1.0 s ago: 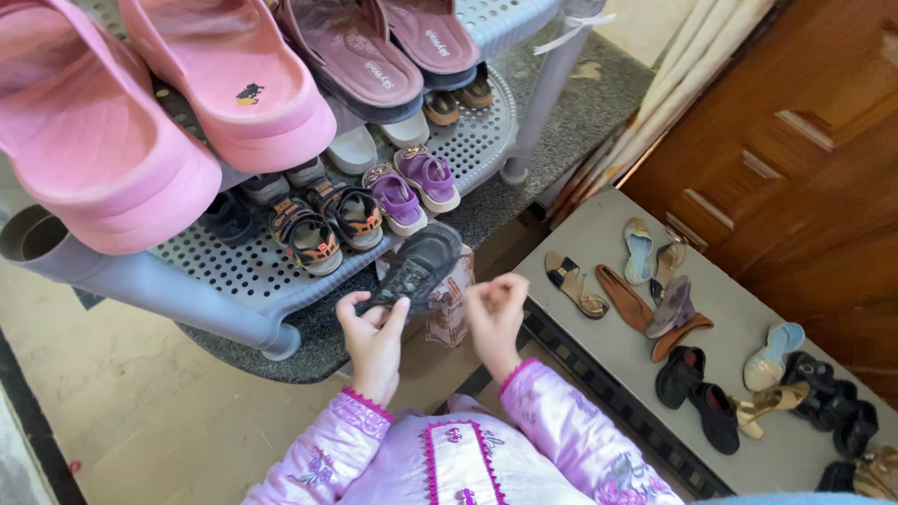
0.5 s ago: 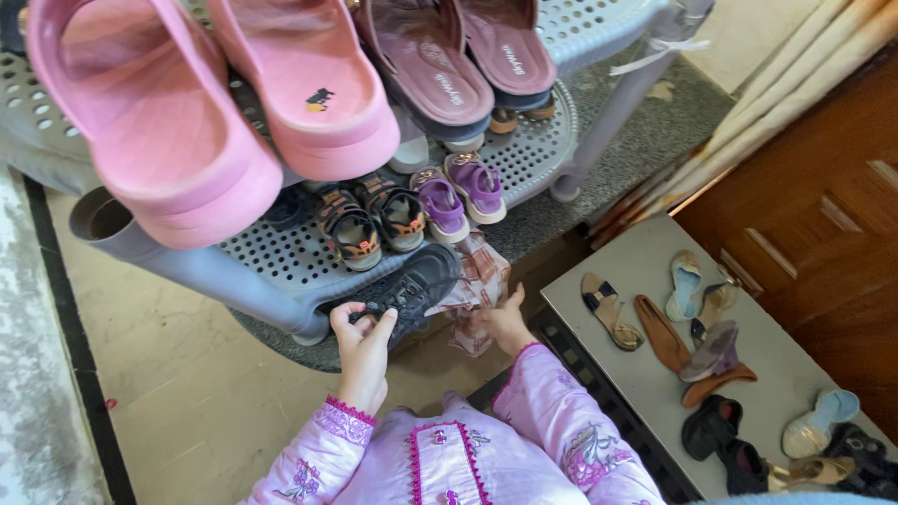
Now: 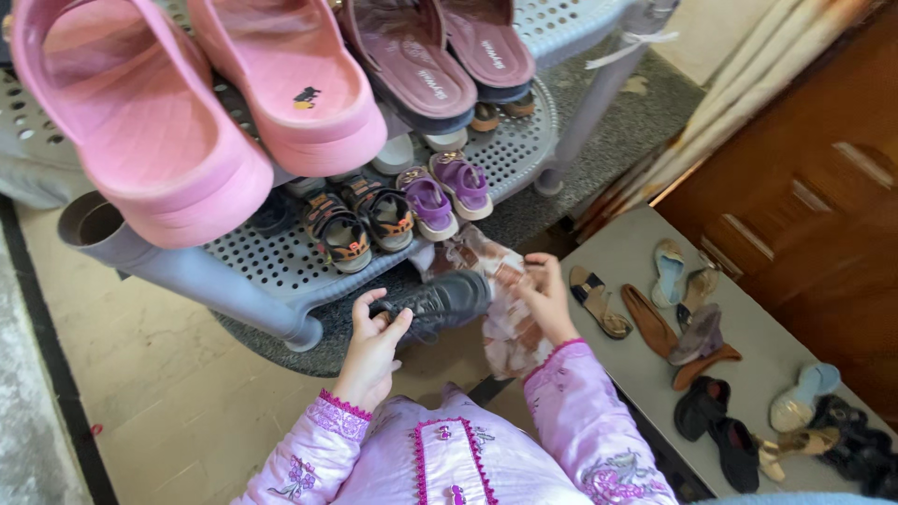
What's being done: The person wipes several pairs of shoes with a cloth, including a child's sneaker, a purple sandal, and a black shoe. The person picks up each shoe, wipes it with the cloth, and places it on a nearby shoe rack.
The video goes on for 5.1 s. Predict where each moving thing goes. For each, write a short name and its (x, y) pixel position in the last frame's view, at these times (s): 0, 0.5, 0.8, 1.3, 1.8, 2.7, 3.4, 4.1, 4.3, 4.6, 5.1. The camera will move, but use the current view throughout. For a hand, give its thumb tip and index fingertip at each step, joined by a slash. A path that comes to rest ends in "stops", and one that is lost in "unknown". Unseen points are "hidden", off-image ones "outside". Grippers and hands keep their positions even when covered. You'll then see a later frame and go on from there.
black lace-up shoe: (432, 304) (495, 331) (535, 323) (521, 306) (511, 299) (543, 302) (531, 275) (556, 265) (549, 277) (557, 274) (570, 276)
brown and white checked cloth: (502, 299) (683, 376) (763, 476) (696, 428) (728, 426) (757, 424) (652, 357) (616, 360) (654, 375) (658, 366) (709, 393)
left hand: (404, 318)/(383, 298) (458, 336)/(438, 297) (505, 358)/(482, 283) (521, 353)/(486, 270) (535, 363)/(520, 295) (530, 350)/(510, 285) (530, 332)/(478, 235) (491, 294)/(473, 226) (489, 297)/(475, 219) (472, 268)/(504, 229) (464, 267)/(520, 242)
right hand: (515, 289)/(529, 258) (705, 335)/(765, 289) (674, 358)/(774, 341) (607, 332)/(659, 293) (586, 356)/(591, 331) (635, 334)/(669, 282) (573, 333)/(573, 290) (541, 334)/(546, 300) (607, 316)/(635, 302) (588, 315)/(644, 322) (614, 320)/(677, 338)

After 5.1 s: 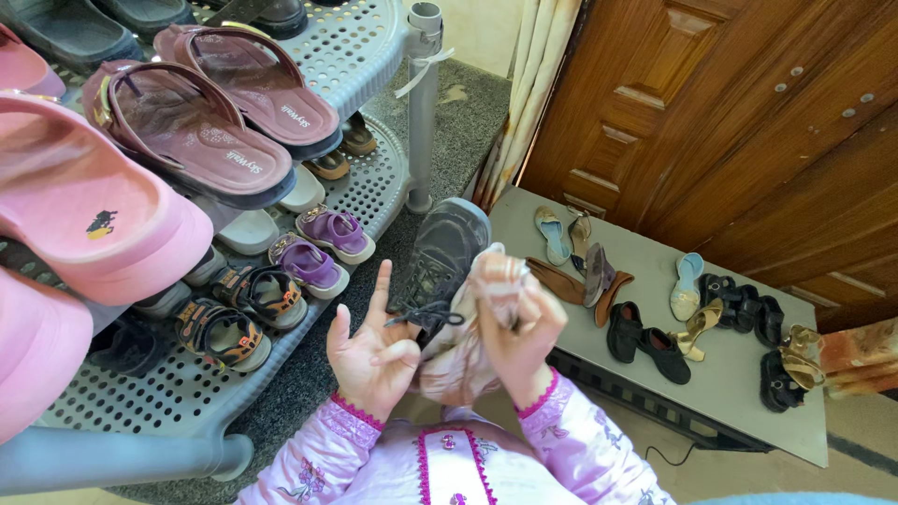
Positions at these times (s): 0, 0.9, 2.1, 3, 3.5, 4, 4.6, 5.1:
black lace-up shoe: (436, 271) (412, 298) (421, 305) (317, 308) (237, 337) (234, 346) (251, 352) (297, 367)
brown and white checked cloth: (471, 330) (519, 330) (499, 332) (382, 324) (335, 322) (336, 337) (374, 302) (324, 304)
left hand: (337, 305)/(386, 260) (420, 336)/(367, 288) (439, 340)/(398, 280) (338, 331)/(265, 307) (248, 364)/(175, 362) (238, 372)/(178, 359) (250, 385)/(200, 354) (275, 403)/(236, 365)
right hand: (482, 292)/(528, 285) (537, 301)/(576, 286) (474, 338)/(465, 318) (407, 294)/(403, 290) (356, 292)/(377, 284) (348, 310)/(367, 296) (321, 322)/(317, 310) (368, 330)/(378, 309)

